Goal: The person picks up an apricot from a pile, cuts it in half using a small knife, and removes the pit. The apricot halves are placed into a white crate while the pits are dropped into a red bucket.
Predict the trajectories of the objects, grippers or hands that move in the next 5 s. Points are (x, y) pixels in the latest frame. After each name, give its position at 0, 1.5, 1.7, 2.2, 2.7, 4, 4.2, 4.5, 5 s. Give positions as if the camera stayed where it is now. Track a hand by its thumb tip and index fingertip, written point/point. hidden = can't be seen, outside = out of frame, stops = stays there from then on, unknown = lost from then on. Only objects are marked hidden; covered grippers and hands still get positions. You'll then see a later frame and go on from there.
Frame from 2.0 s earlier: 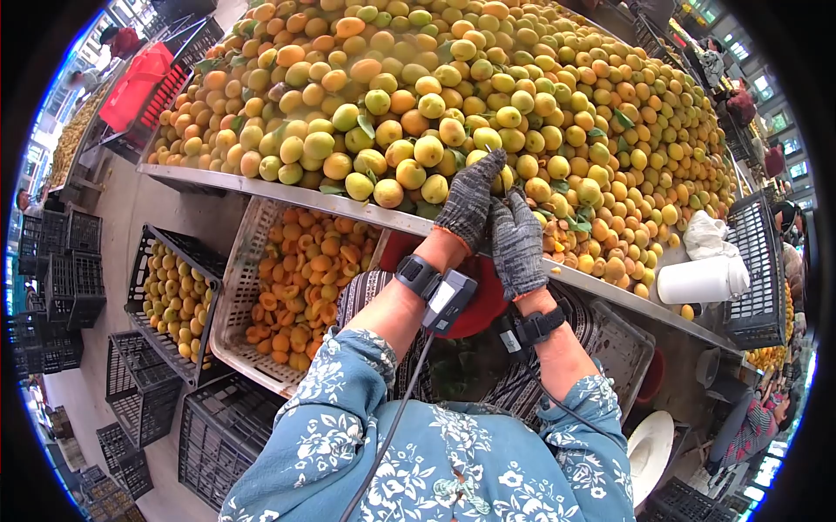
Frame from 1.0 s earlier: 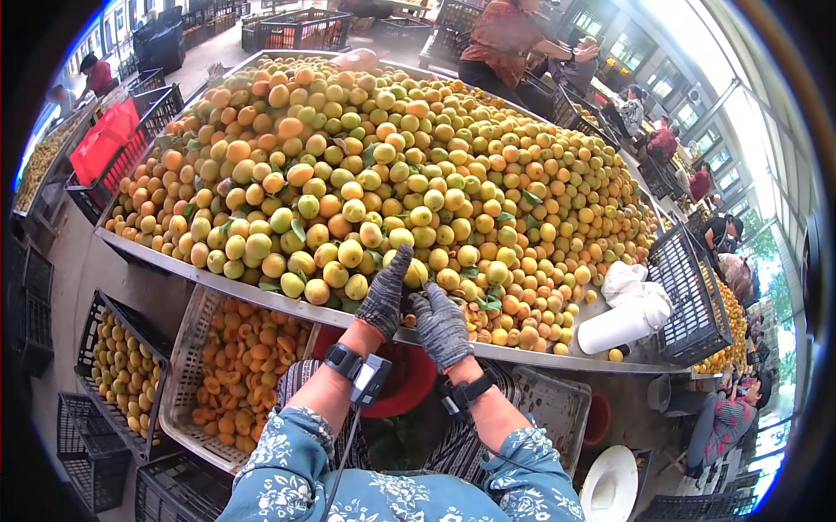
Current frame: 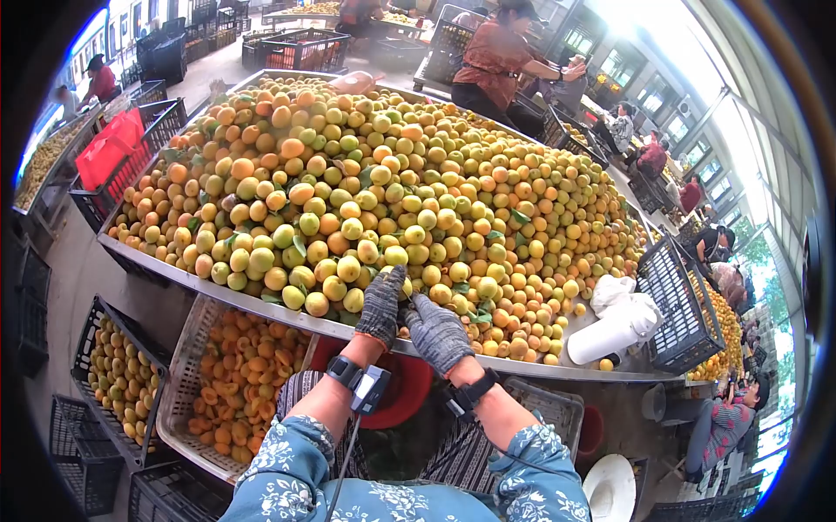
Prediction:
small curved knife with red handle: (408, 300) (477, 278) (482, 284) (474, 284) (483, 277) (492, 268) (498, 266) (487, 262) (498, 272)
yellow apricot: (404, 286) (426, 293) (428, 297) (427, 303) (432, 311) (440, 317) (439, 320) (438, 326) (437, 334)
left hand: (400, 271)/(404, 265) (403, 272)/(431, 280) (398, 268)/(429, 284) (431, 297)/(434, 294) (430, 309)/(443, 302) (453, 337)/(453, 310) (452, 344)/(452, 313) (444, 351)/(450, 317) (445, 357)/(453, 343)
right hand: (407, 316)/(415, 309) (454, 300)/(453, 278) (455, 308)/(453, 278) (451, 303)/(447, 282) (457, 287)/(454, 277) (459, 264)/(458, 261) (476, 259)/(461, 262) (465, 260)/(452, 265) (488, 269)/(469, 271)

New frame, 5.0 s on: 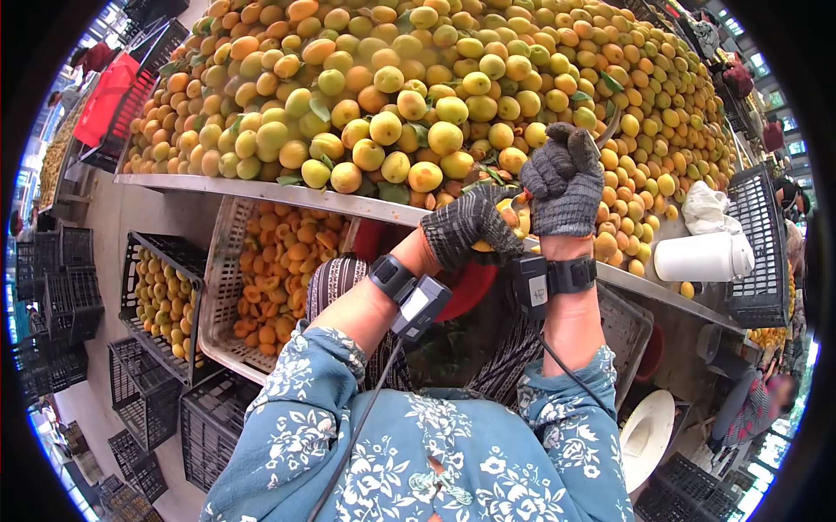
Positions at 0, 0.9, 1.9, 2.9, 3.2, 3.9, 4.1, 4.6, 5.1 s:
small curved knife with red handle: (601, 141) (596, 136) (563, 124) (548, 155) (549, 164) (520, 154) (519, 153) (534, 155) (570, 181)
yellow apricot: (507, 219) (491, 200) (467, 172) (483, 164) (491, 177) (489, 178) (489, 175) (493, 177) (489, 196)
left hand: (517, 254)/(529, 235) (498, 189)/(498, 177) (472, 155)/(488, 147) (492, 173)/(497, 145) (512, 203)/(511, 160) (515, 196)/(509, 159) (515, 196)/(514, 162) (518, 196)/(518, 170) (474, 159)/(492, 171)
right hand: (585, 135)/(557, 132) (564, 120)/(548, 124) (553, 108)/(528, 107) (518, 160)/(519, 149) (517, 169)/(514, 164) (495, 169)/(507, 170) (499, 169)/(505, 164) (514, 174)/(507, 163) (540, 193)/(526, 177)

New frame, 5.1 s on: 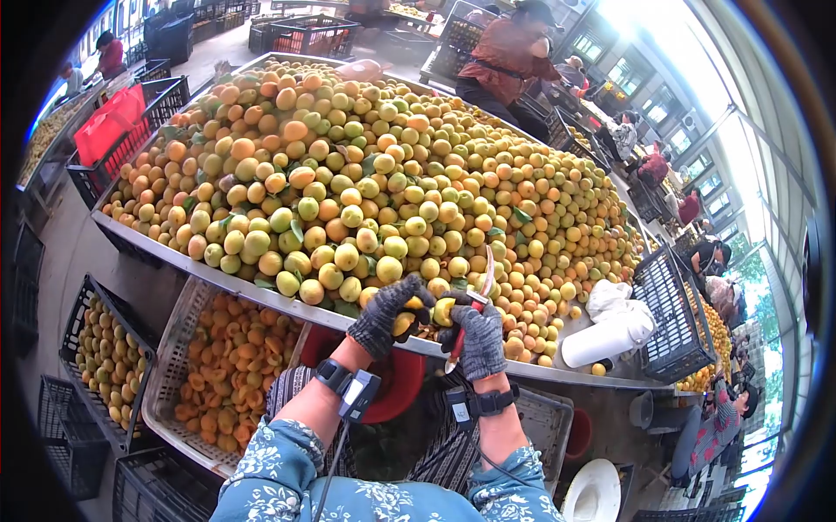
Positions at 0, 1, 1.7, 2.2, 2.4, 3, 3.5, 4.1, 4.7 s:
small curved knife with red handle: (479, 299) (489, 444) (490, 489) (481, 481) (495, 479) (499, 467) (504, 440) (510, 370) (470, 329)
yellow apricot: (423, 312) (447, 476) (440, 515) (436, 506) (438, 509) (454, 470) (454, 446) (478, 376) (398, 327)
left hand: (414, 286)/(425, 294) (477, 482)/(484, 467) (445, 491)/(456, 495) (434, 478)/(449, 482) (450, 495)/(461, 503) (177, 390)/(200, 395) (330, 439)/(347, 441) (477, 377)/(484, 370) (395, 330)/(397, 310)
right hand: (459, 308)/(449, 298) (466, 451)/(472, 437) (456, 494)/(459, 492) (454, 485)/(451, 482) (459, 489)/(460, 478) (471, 467)/(464, 462) (474, 443)/(467, 429) (481, 372)/(484, 361) (446, 328)/(444, 321)

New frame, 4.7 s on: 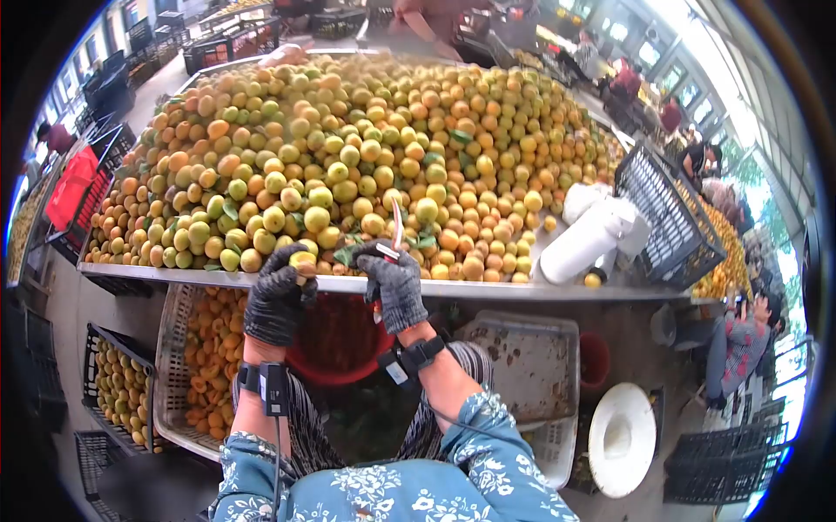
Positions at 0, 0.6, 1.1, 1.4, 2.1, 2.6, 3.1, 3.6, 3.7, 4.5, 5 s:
small curved knife with red handle: (391, 252) (332, 236) (341, 249) (367, 254) (532, 336) (531, 369) (517, 376) (465, 364) (453, 359) (388, 325) (372, 315)
yellow apricot: (303, 264) (376, 289) (520, 361) (551, 371) (489, 335) (491, 387) (485, 382) (439, 373) (426, 365) (365, 340) (353, 322)
left hand: (296, 266)/(302, 248) (373, 291)/(370, 262) (518, 364)/(515, 349) (541, 373)/(538, 354) (489, 336)/(484, 317) (512, 364)/(500, 354) (491, 384)/(485, 385) (452, 380)/(447, 374) (436, 372)/(432, 367) (374, 338)/(372, 340) (357, 321)/(354, 325)
right hand: (363, 256)/(361, 250) (324, 274)/(322, 274) (331, 274)/(331, 281) (351, 277)/(349, 280) (516, 342)/(499, 324) (505, 385)/(498, 367) (491, 389)/(491, 366) (450, 378)/(447, 355) (437, 374)/(431, 351) (376, 345)/(376, 333) (366, 329)/(366, 317)

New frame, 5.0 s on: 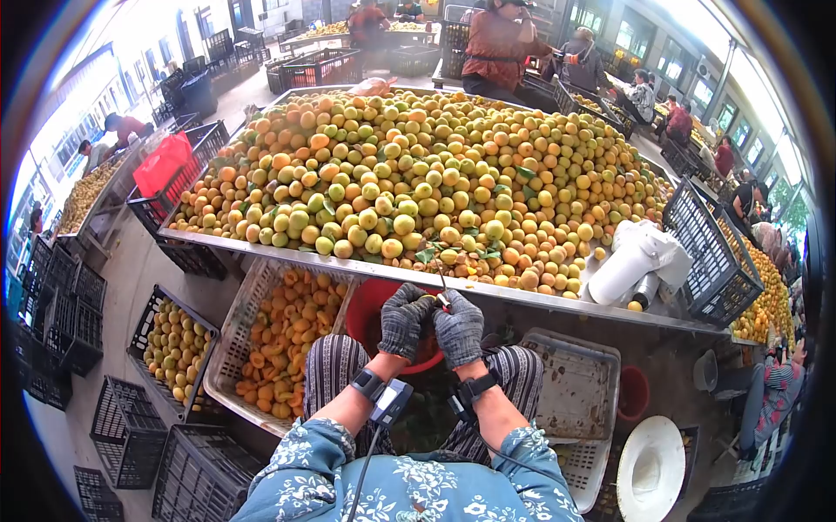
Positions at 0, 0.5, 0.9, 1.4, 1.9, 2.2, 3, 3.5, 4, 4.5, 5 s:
small curved knife with red handle: (444, 298) (439, 298) (448, 284) (444, 289) (435, 293) (424, 299) (422, 303) (454, 277) (456, 226) (453, 212) (452, 204)
yellow apricot: (428, 300) (423, 298) (403, 293) (401, 286) (399, 283) (400, 282) (402, 296) (395, 292) hidden hidden hidden
left hand: (432, 298)/(430, 302) (417, 297)/(421, 298) (394, 285)/(401, 285) (394, 280)/(405, 280) (388, 277)/(404, 282) (396, 282)/(403, 276) (409, 307)/(412, 302) (398, 301)/(395, 285) (348, 249)/(344, 245) (313, 169)/(308, 167) (326, 172)/(320, 164)
right hand: (438, 307)/(439, 299) (426, 307)/(434, 299) (428, 296)/(430, 297) (434, 297)/(433, 300) (433, 297)/(426, 306) (424, 303)/(418, 309) (419, 313)/(418, 305) (444, 285)/(442, 288) (455, 222)/(446, 232) (451, 218)/(446, 223) (448, 209)/(445, 216)

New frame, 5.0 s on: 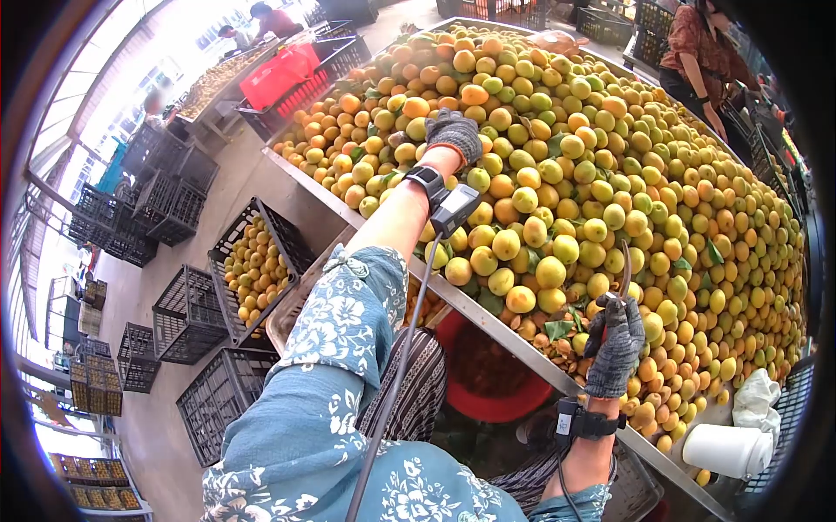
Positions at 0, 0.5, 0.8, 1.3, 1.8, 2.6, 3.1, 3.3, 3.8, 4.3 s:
small curved knife with red handle: (623, 292) (607, 293) (599, 310) (580, 325) (575, 323) (580, 312) (574, 318) (579, 319) (584, 322) (574, 323)
orange-yellow apricot: (468, 125) (528, 186) (565, 263) (564, 287) (563, 295) (573, 289) (564, 278) (569, 281) (578, 298) (573, 293)
left hand: (472, 144)/(468, 130) (530, 216)/(534, 193) (563, 268)/(578, 241) (571, 308)/(585, 275) (573, 310)/(581, 288) (561, 282)/(578, 285) (562, 276)/(577, 266) (558, 273)/(577, 272) (575, 298)/(584, 283) (562, 279)/(579, 276)
right hand: (616, 299)/(606, 303) (604, 299)/(591, 301) (596, 315)/(582, 317) (576, 331)/(566, 330) (569, 329)/(564, 324) (571, 324)/(575, 311) (566, 333)/(565, 323) (568, 329)/(561, 321) (570, 334)/(571, 320) (568, 327)/(575, 314)

